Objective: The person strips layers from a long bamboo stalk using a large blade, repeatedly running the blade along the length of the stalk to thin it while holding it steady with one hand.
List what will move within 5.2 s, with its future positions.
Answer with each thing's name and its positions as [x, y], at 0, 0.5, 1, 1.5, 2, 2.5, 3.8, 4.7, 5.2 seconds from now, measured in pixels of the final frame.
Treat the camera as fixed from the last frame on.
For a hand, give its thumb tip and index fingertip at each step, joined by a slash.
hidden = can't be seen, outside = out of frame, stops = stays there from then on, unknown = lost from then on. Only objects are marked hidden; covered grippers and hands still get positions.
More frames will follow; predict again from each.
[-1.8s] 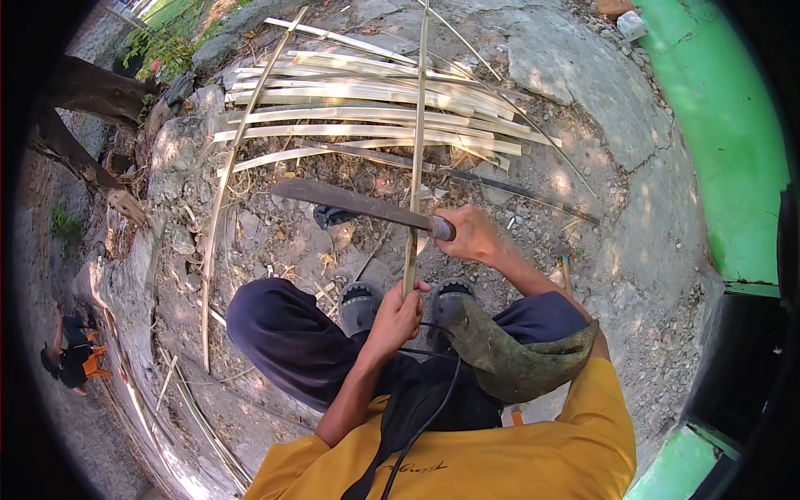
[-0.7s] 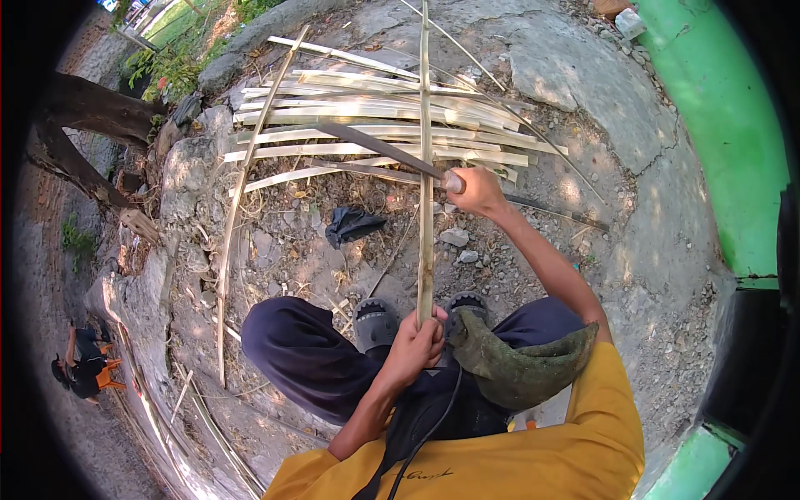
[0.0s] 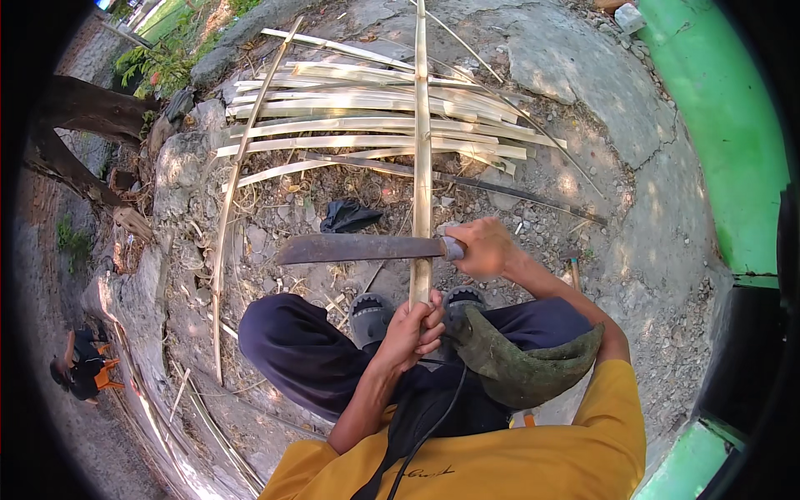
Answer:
machete with grey handle: [379, 247] [387, 228] [386, 221] [394, 183] [391, 194] [388, 185] [397, 124] [417, 233] [413, 299]
long split bamboo strip: [422, 155] [425, 158] [426, 158] [426, 161] [426, 162] [424, 160] [426, 163] [433, 172] [437, 176]
left hand: [436, 303]/[439, 301] [438, 306]/[440, 306] [439, 307]/[441, 307] [445, 314]/[447, 314] [442, 312]/[443, 314] [440, 308]/[442, 310] [448, 321]/[448, 324] [445, 313]/[457, 302] [450, 324]/[455, 306]
right hand: [456, 250]/[454, 238] [458, 241]/[456, 232] [457, 234]/[458, 225] [457, 215]/[459, 208] [455, 217]/[456, 210] [452, 210]/[455, 206] [452, 162]/[453, 156] [492, 266]/[496, 252] [487, 295]/[486, 280]

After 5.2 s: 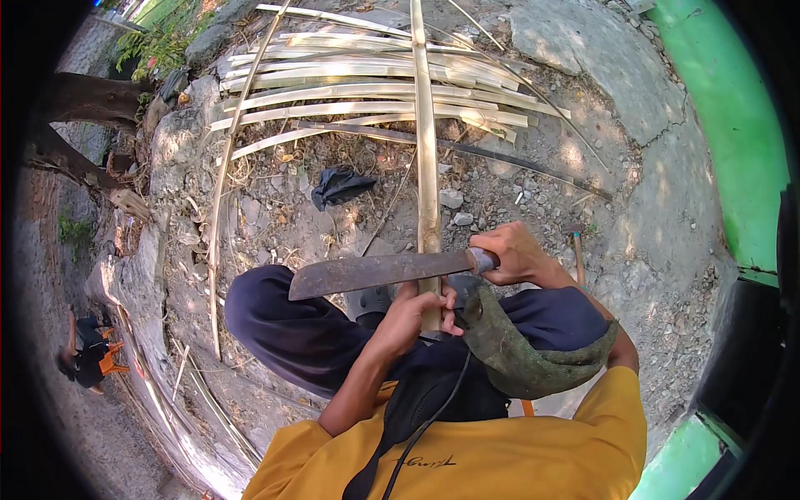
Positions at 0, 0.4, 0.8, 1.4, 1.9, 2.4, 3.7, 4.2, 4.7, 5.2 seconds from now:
machete with grey handle: [402, 267] [398, 263] [390, 269] [382, 263] [377, 233] [382, 226] [377, 211] [369, 230] [375, 198] [372, 228]
long split bamboo strip: [426, 137] [421, 133] [420, 130] [422, 129] [420, 129] [423, 127] [418, 122] [417, 120] stops
left hand: [440, 294]/[446, 275] [445, 291]/[442, 273] [452, 288]/[440, 276] [451, 284]/[432, 271] [448, 281]/[431, 265] [455, 280]/[438, 269] [448, 272]/[432, 259] [445, 263]/[435, 250] [447, 265]/[432, 252] [443, 263]/[428, 247]
right hand: [481, 265]/[480, 249] [479, 261]/[476, 249] [470, 256]/[471, 245] [462, 252]/[458, 237] [458, 246]/[456, 229] [460, 241]/[460, 228] [454, 234]/[450, 220] [449, 239]/[447, 227] [449, 228]/[444, 216] [448, 230]/[446, 221]

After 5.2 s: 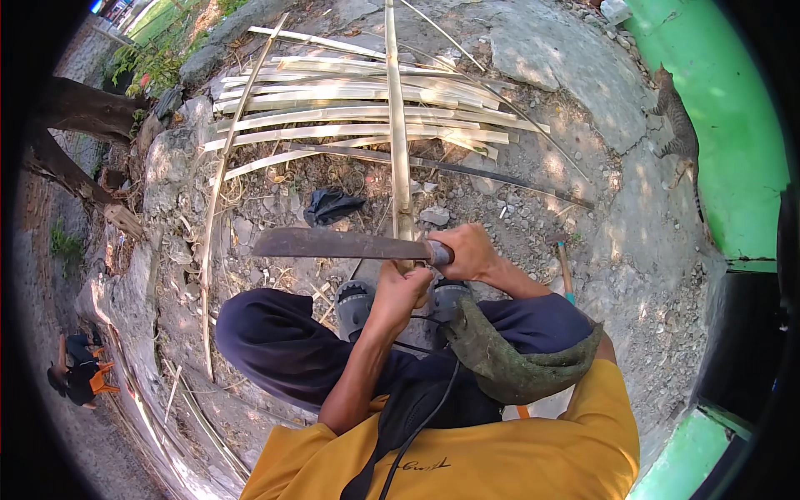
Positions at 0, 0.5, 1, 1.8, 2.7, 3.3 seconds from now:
machete with grey handle: [362, 246] [382, 189] [380, 254] [371, 225] [361, 230] [357, 188]
right hand: [434, 246]/[432, 238] [447, 229]/[450, 217] [454, 253]/[453, 241] [442, 246]/[439, 235] [436, 231]/[434, 221] [428, 208]/[426, 199]

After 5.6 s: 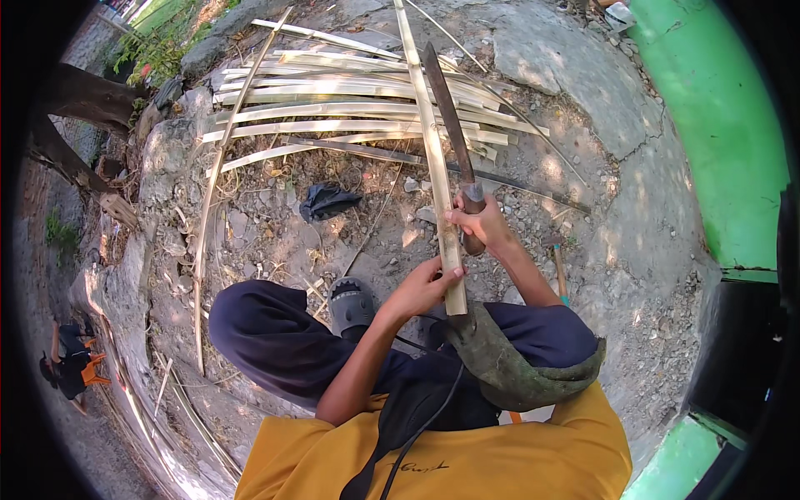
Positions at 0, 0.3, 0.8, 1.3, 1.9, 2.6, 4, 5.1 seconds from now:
machete with grey handle: [455, 135] [465, 125] [446, 134] [542, 130] [461, 191] [402, 211] [408, 188] [400, 194]
long split bamboo strip: [434, 147] [438, 149] [426, 145] [388, 99] [335, 197] [345, 263] [350, 256] [359, 270]
left hand: [463, 267]/[464, 268] [401, 167]/[413, 188] [407, 97]/[433, 120] [354, 70]/[389, 83] [367, 172]/[363, 180] [390, 219]/[367, 232] [387, 212]/[379, 223] [398, 220]/[387, 232]
right hand: [446, 211]/[462, 207] [450, 214]/[469, 211] [456, 225]/[474, 226] [531, 194]/[543, 195] [472, 241]/[474, 257] [434, 257]/[438, 248] [430, 233]/[436, 233] [429, 236]/[435, 235]

